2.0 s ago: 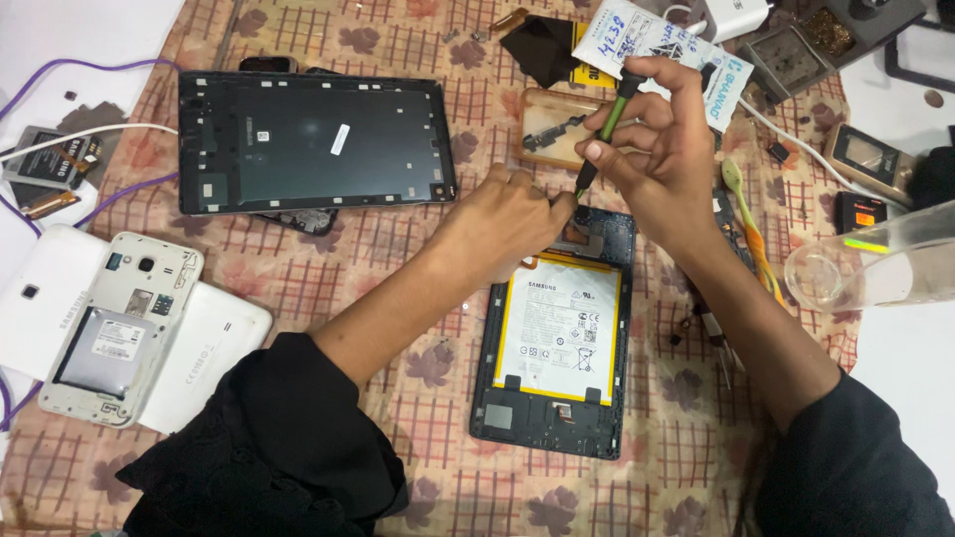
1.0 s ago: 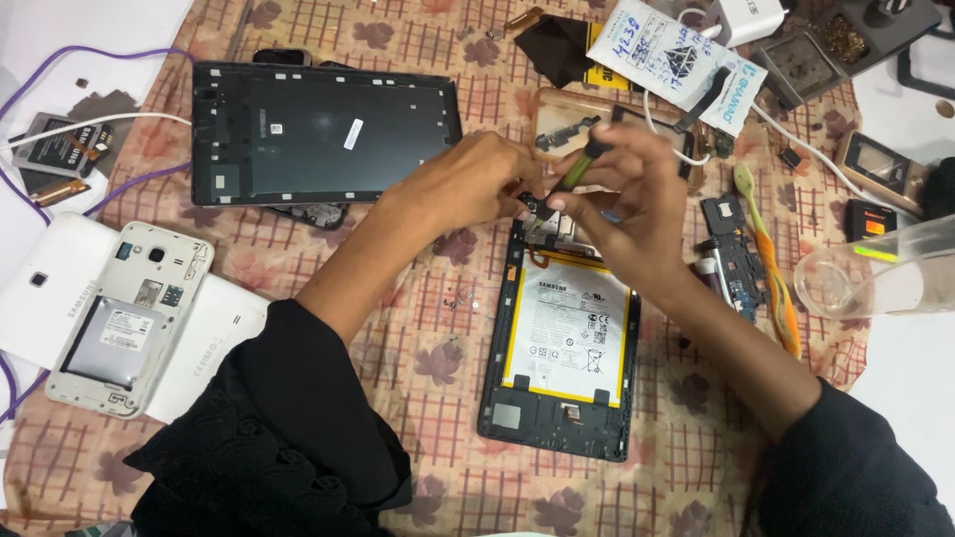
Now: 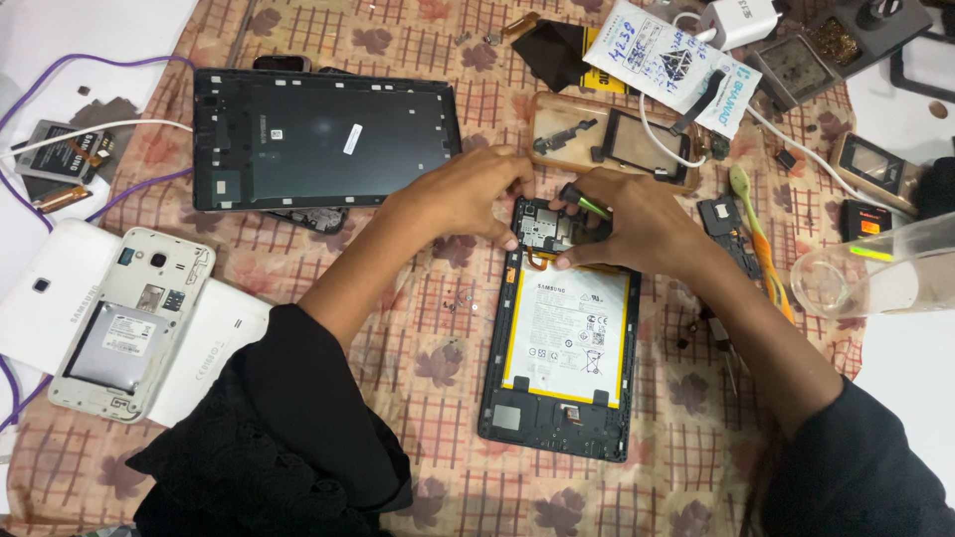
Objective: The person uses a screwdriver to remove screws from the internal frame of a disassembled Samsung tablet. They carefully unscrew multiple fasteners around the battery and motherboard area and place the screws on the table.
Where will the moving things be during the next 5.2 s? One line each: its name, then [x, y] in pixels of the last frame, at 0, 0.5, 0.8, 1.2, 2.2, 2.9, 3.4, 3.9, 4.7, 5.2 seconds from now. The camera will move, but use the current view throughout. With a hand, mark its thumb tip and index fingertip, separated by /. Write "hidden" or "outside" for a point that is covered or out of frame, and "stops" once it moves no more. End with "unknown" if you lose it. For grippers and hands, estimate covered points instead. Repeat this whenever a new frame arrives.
green and black precision screwdriver: [591, 207] [592, 203] [567, 243] [564, 285] [685, 223] [578, 190] [573, 193] [574, 196] [539, 185] [567, 172]
left hand: [508, 254]/[521, 198] [516, 260]/[516, 203] [515, 258]/[522, 182] [520, 256]/[512, 203] [516, 232]/[525, 205] stops
right hand: [567, 272]/[578, 202] [564, 261]/[575, 212] [570, 253]/[569, 234] [558, 254]/[572, 252] [659, 214]/[723, 183] [560, 183]/[605, 169] [555, 186]/[595, 175] [557, 190]/[598, 171] [524, 208]/[551, 147] [558, 194]/[601, 127]

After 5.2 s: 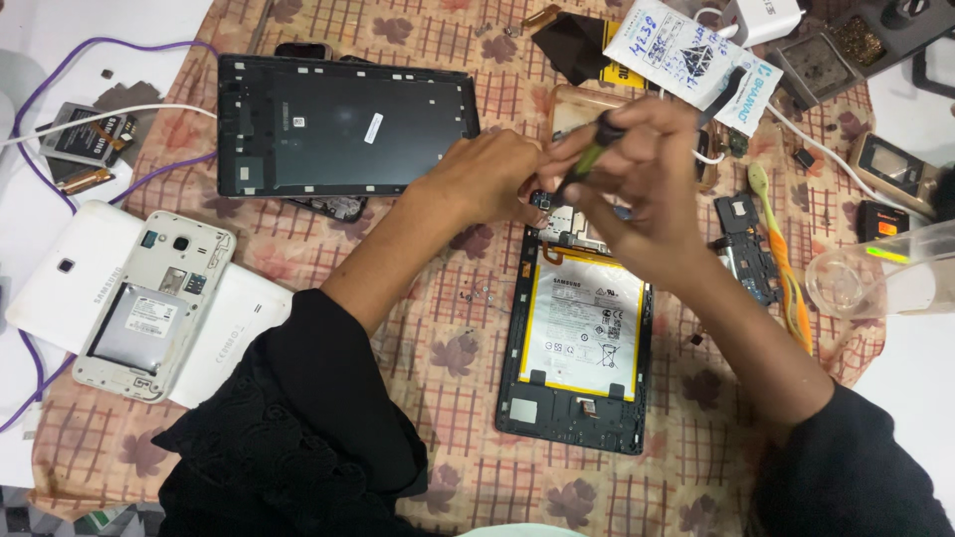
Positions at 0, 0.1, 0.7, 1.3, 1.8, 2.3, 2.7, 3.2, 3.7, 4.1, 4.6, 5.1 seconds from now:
green and black precision screwdriver: [583, 164] [622, 155] [631, 165] [614, 187] stops
left hand: [531, 228]/[532, 195] [531, 224]/[532, 193] [530, 217]/[532, 221] [528, 232]/[530, 230] [461, 259]/[459, 244] [521, 207]/[532, 204] [528, 205]/[528, 208] [520, 224]/[526, 201] [521, 223]/[530, 199] [522, 210]/[528, 198] [517, 213]/[527, 198] [531, 224]/[536, 193]
right hand: [573, 186]/[620, 119] [596, 185]/[657, 121] [611, 186]/[670, 118] [589, 214]/[640, 157] [587, 213]/[635, 154] [589, 213]/[640, 158] [589, 213]/[640, 158] [589, 216]/[640, 161] [592, 215]/[640, 163] [589, 217]/[640, 160] stops

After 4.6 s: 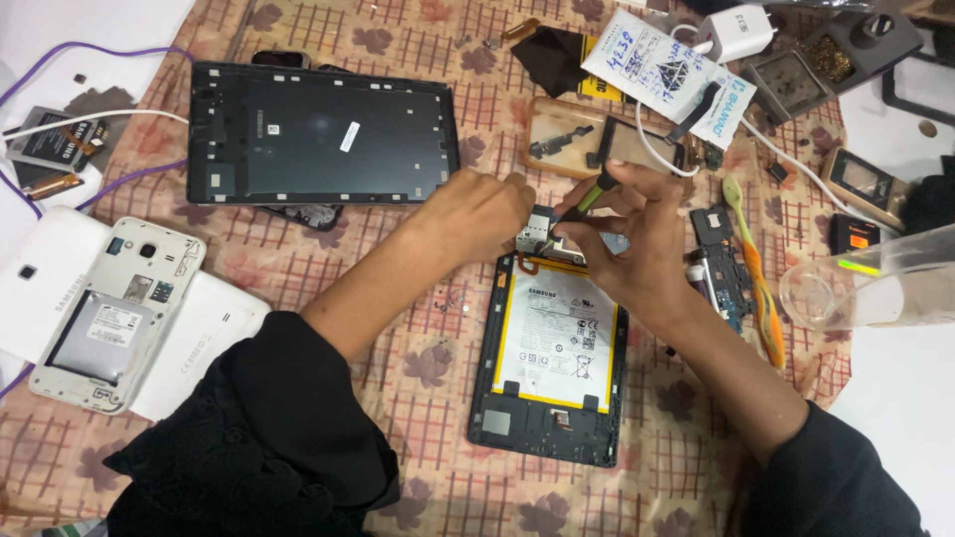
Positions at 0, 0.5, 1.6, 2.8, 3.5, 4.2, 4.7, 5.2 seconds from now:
green and black precision screwdriver: [586, 200] [584, 198] [548, 173] [541, 172] [547, 173] [586, 192] [585, 196] [579, 199]
left hand: [496, 220]/[506, 205] [508, 231]/[513, 200] [507, 247]/[511, 209] [503, 246]/[506, 214] [506, 247]/[503, 209] [491, 221]/[504, 220] [518, 247]/[530, 197] [529, 253]/[537, 182]
right hand: [563, 223]/[612, 164] [560, 222]/[608, 163] [532, 194]/[570, 137] [533, 198]/[559, 137] [532, 196]/[563, 133] [566, 216]/[607, 157] [561, 224]/[601, 167] [558, 221]/[596, 166]

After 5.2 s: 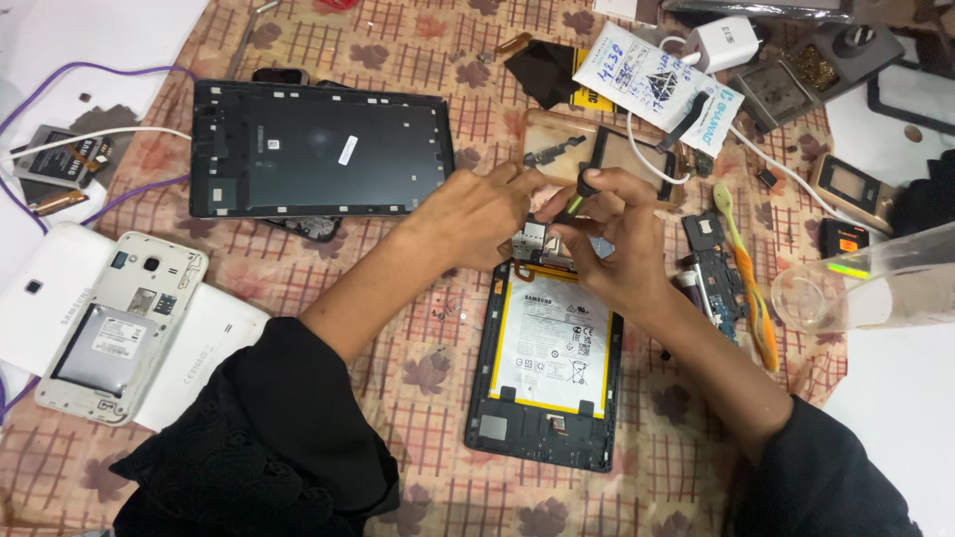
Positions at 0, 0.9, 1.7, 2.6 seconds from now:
left hand: [527, 259]/[534, 189] [496, 229]/[501, 219] [467, 202]/[478, 198] [502, 209]/[507, 214]

